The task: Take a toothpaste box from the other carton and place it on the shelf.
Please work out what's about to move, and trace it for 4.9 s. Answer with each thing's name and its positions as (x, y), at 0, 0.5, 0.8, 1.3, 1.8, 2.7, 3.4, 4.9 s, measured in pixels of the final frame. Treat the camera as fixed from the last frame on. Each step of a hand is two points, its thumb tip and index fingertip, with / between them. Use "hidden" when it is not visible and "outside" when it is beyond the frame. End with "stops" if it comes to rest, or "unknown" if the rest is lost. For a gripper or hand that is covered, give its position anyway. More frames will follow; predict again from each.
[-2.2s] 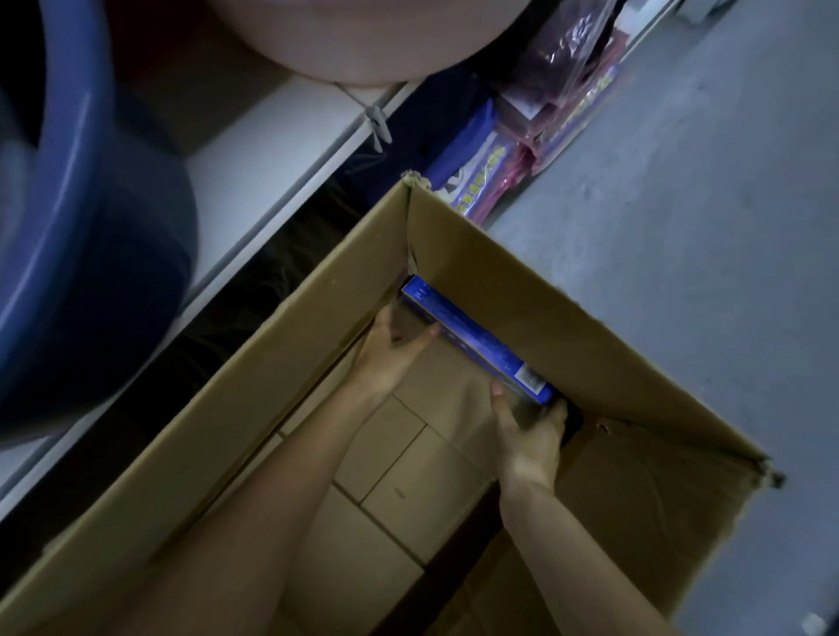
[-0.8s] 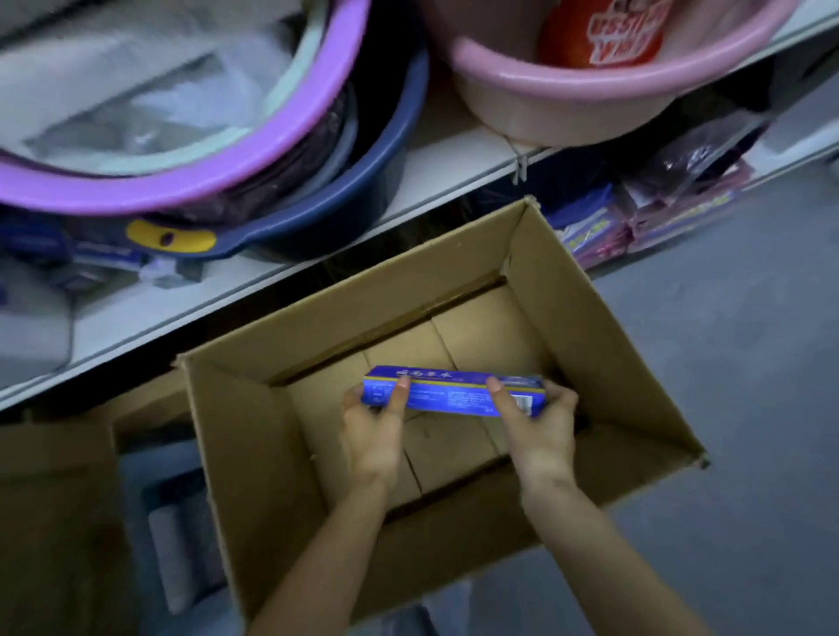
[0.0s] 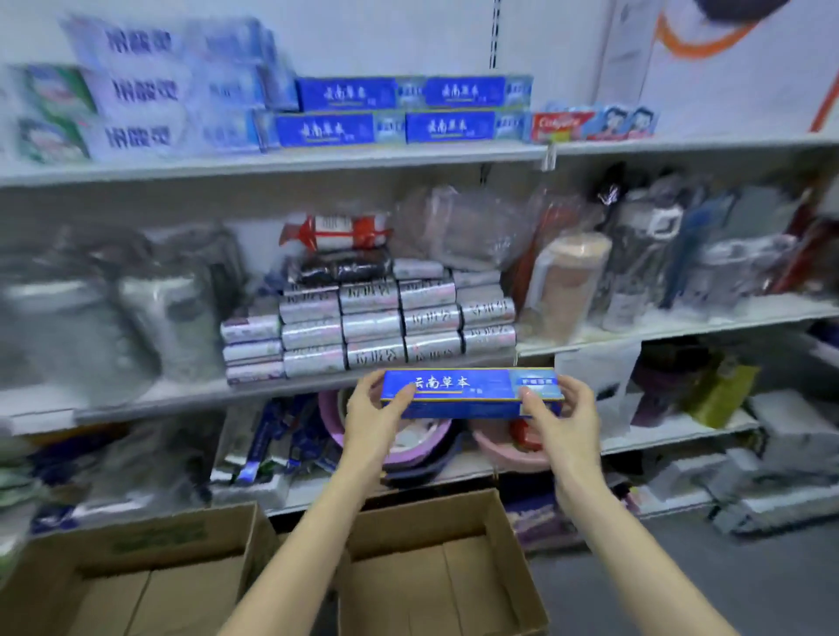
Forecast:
dark blue toothpaste box: (472, 391) (392, 113) (401, 82) (509, 65) (495, 63) (480, 29) outside hidden
left hand: (409, 388)/(392, 374) (342, 121)/(330, 81) (367, 96)/(348, 78) (407, 68)/(396, 46) (442, 76)/(433, 58) (402, 102)/(394, 79) (256, 171)/(250, 114) outside
right hand: (528, 389)/(551, 376) (451, 150)/(469, 110) (456, 108)/(469, 79) (552, 61)/(569, 33) (534, 76)/(542, 57) (429, 104)/(419, 48) (289, 138)/(260, 49) outside

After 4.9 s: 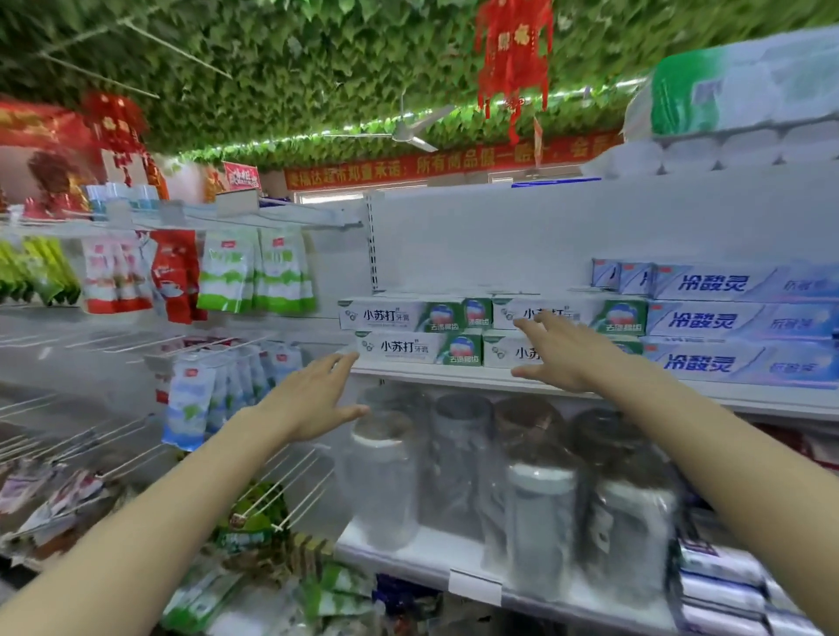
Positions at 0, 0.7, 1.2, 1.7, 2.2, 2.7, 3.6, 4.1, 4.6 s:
white and green toothpaste box: (401, 315) (399, 314) (412, 315) (418, 315) (419, 315) (412, 314) (418, 315) (407, 311) (438, 324)
left hand: (374, 404)/(362, 344) (378, 319)/(346, 301) (388, 322)/(362, 298) (388, 331)/(375, 315) (388, 332)/(390, 321) (373, 308)/(390, 317) (376, 309)/(393, 317) (371, 300)/(379, 298) (373, 284)/(393, 295)
right hand: (507, 365)/(514, 312) (451, 322)/(489, 280) (466, 322)/(484, 290) (473, 321)/(480, 289) (466, 316)/(479, 289) (497, 317)/(534, 282) (550, 338)/(613, 308) (419, 305)/(447, 285) (424, 284)/(459, 279)

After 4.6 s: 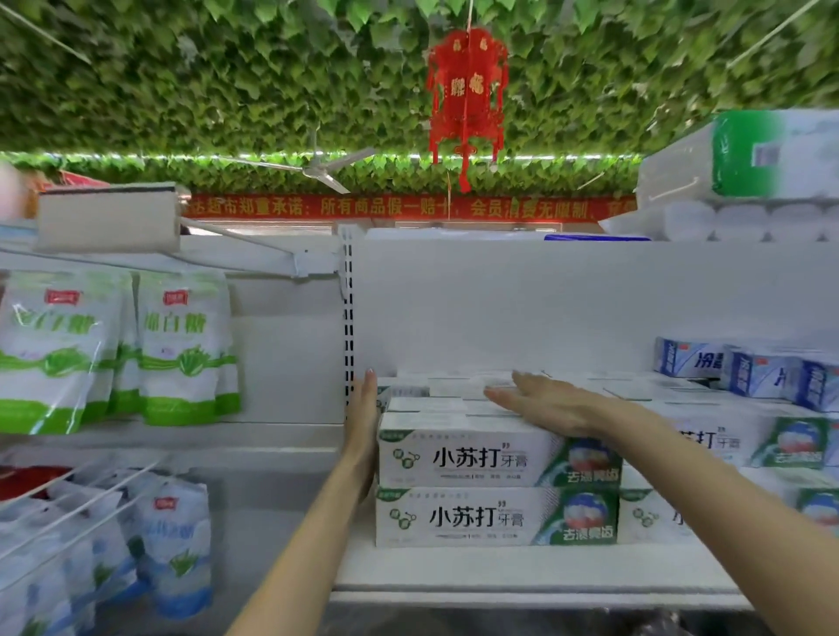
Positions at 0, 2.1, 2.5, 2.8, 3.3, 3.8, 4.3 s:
right hand: (484, 389)/(510, 370) (566, 323)/(551, 343) unknown

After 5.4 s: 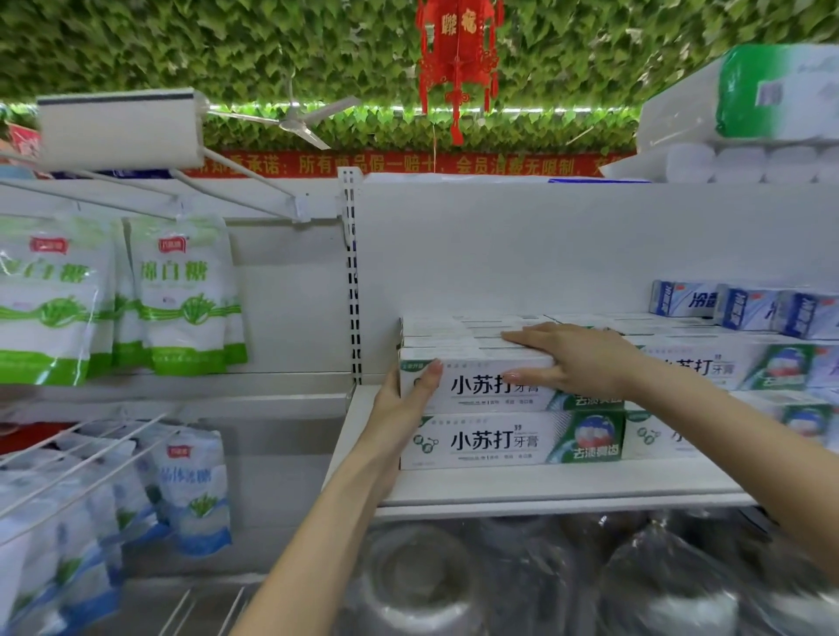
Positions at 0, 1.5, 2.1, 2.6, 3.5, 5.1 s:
left hand: (449, 357)/(432, 352) (398, 334)/(452, 353) (409, 341)/(449, 362) (411, 328)/(442, 350) (406, 329)/(450, 345) unknown
right hand: (505, 375)/(496, 329) (540, 355)/(554, 345) stops

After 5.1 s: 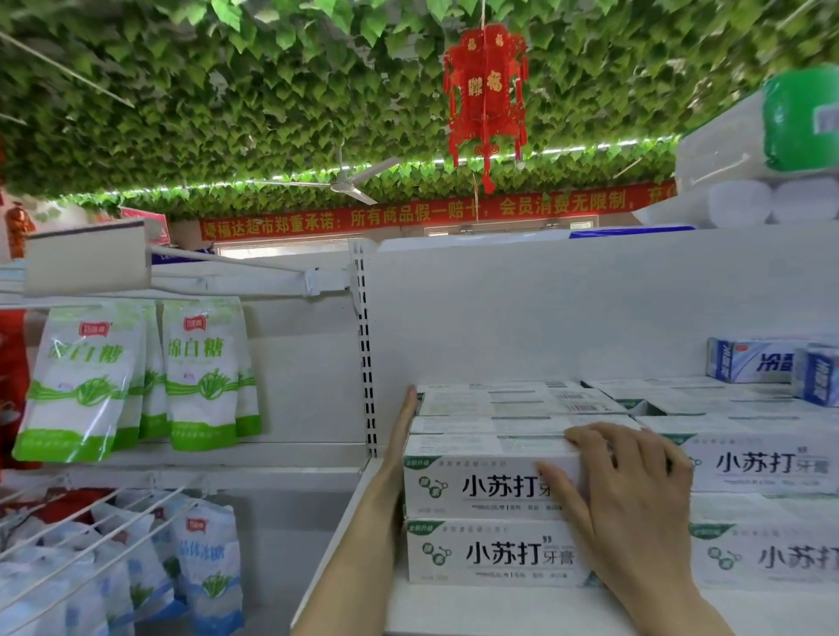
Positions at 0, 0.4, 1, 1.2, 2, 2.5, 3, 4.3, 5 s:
white and green toothpaste box: (531, 483) (532, 482) (533, 478) (534, 474) (487, 477) stops
right hand: (549, 450)/(577, 433) (551, 448)/(580, 432) (551, 447)/(583, 430) (552, 451)/(585, 433) outside/(817, 406) outside outside/(804, 434) outside/(806, 366) outside/(792, 364)

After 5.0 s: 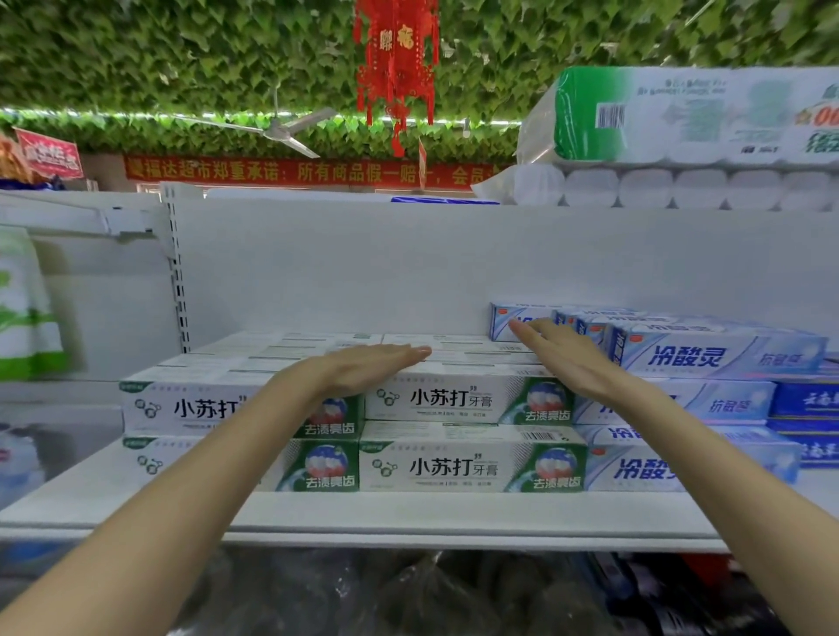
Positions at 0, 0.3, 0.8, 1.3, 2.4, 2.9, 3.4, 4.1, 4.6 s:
light blue toothpaste box: (718, 353) (718, 353) (718, 353) (718, 353) (641, 353) (595, 357) (611, 360) (621, 358) (652, 354)
light blue toothpaste box: (594, 336) (594, 336) (594, 336) (594, 336) (675, 330) (658, 322) (644, 321) (641, 319) (649, 321)
light blue toothpaste box: (522, 321) (522, 321) (522, 321) (522, 321) (522, 321) (611, 313) (595, 312) (628, 309) (636, 311)
right hand: (511, 314)/(516, 324) (490, 321)/(492, 326) (533, 392)/(531, 363) (530, 436)/(530, 352) (782, 346)/(802, 319) (729, 310)/(738, 301) (771, 287)/(700, 292) (724, 287)/(680, 304) (753, 284)/(712, 303)

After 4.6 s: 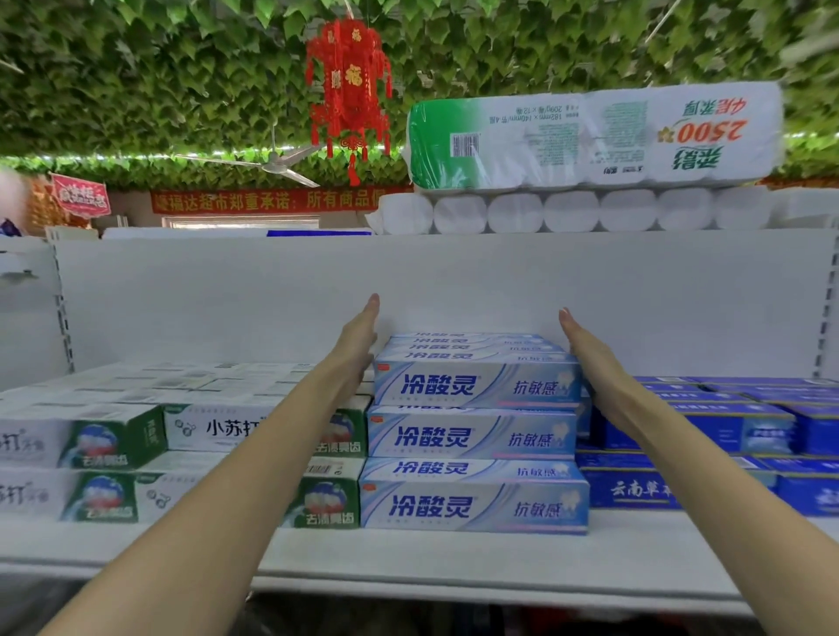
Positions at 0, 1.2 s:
left hand: (383, 296)/(387, 312) (412, 393)/(383, 391)
right hand: (559, 309)/(545, 329) (530, 398)/(571, 346)

